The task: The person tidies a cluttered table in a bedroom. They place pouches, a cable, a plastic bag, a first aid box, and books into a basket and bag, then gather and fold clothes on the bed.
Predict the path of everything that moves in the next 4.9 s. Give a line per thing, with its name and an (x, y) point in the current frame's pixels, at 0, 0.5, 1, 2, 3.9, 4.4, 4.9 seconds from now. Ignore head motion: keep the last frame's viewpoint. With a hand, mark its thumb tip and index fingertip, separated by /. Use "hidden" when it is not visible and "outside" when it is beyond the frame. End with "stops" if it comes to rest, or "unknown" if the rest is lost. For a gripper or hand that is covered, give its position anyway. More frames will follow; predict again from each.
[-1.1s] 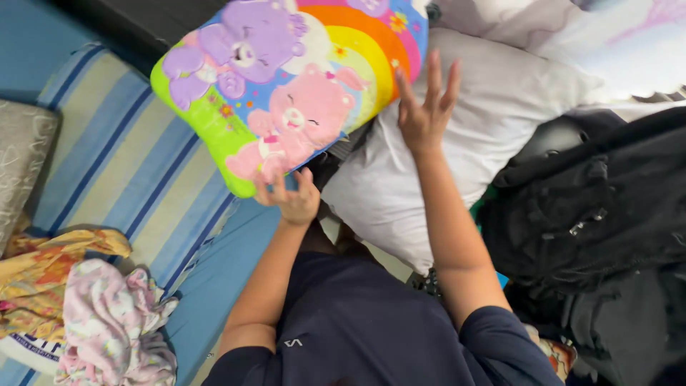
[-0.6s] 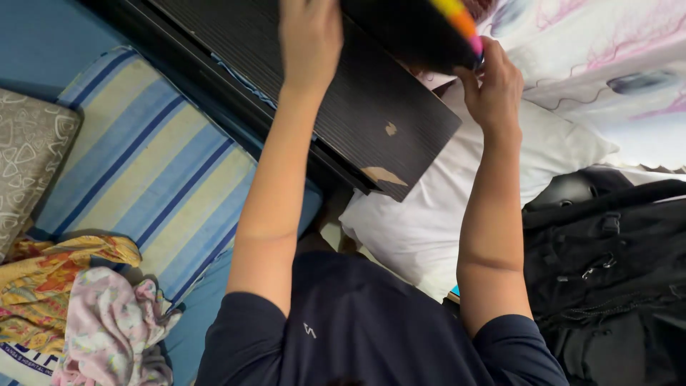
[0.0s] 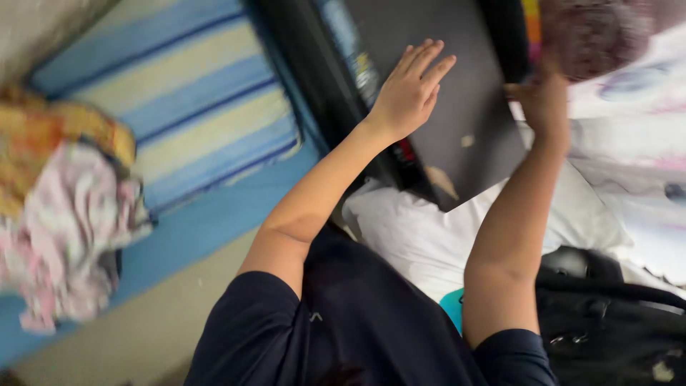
pink unicorn pajama top: (77, 193) (77, 193) (85, 209) (91, 242) (184, 231) (98, 233) (87, 203)
pink unicorn pajama pants: (51, 273) (51, 273) (51, 273) (196, 207) hidden hidden (42, 377)
left hand: (431, 88)/(448, 59) (221, 225)/(215, 213) (78, 275)/(37, 275) (75, 285)/(74, 264) outside outside outside
right hand: (505, 88)/(532, 56) (229, 232)/(222, 219) (77, 268)/(77, 262) (71, 301)/(73, 260) (221, 329)/(227, 309) (54, 352)/(40, 306) outside

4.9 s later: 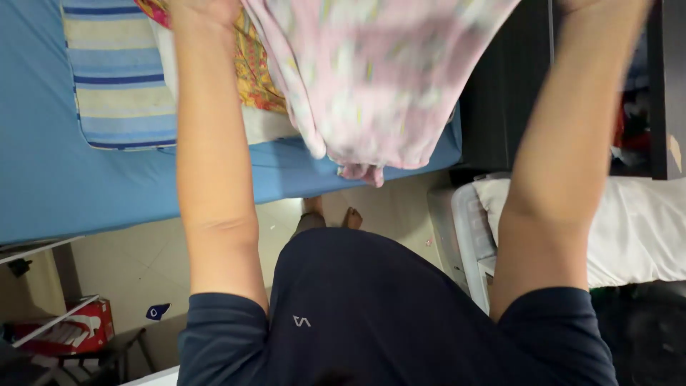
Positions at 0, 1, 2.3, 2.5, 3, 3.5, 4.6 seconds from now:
pink unicorn pajama top: (375, 70) (337, 144) (342, 71) (383, 57) outside outside (537, 166)
pink unicorn pajama pants: (362, 174) (362, 174) (284, 89) (327, 110) (483, 182) outside hidden
left hand: outside (274, 166)/(263, 148) (330, 141)/(320, 136) (334, 138)/(322, 119) (502, 206)/(515, 170) (598, 229)/(578, 217) (283, 108)/(257, 101)
right hand: (541, 12)/outside (434, 145)/(433, 135) (379, 98)/(373, 84) (428, 113)/(421, 89) (657, 272)/outside unknown

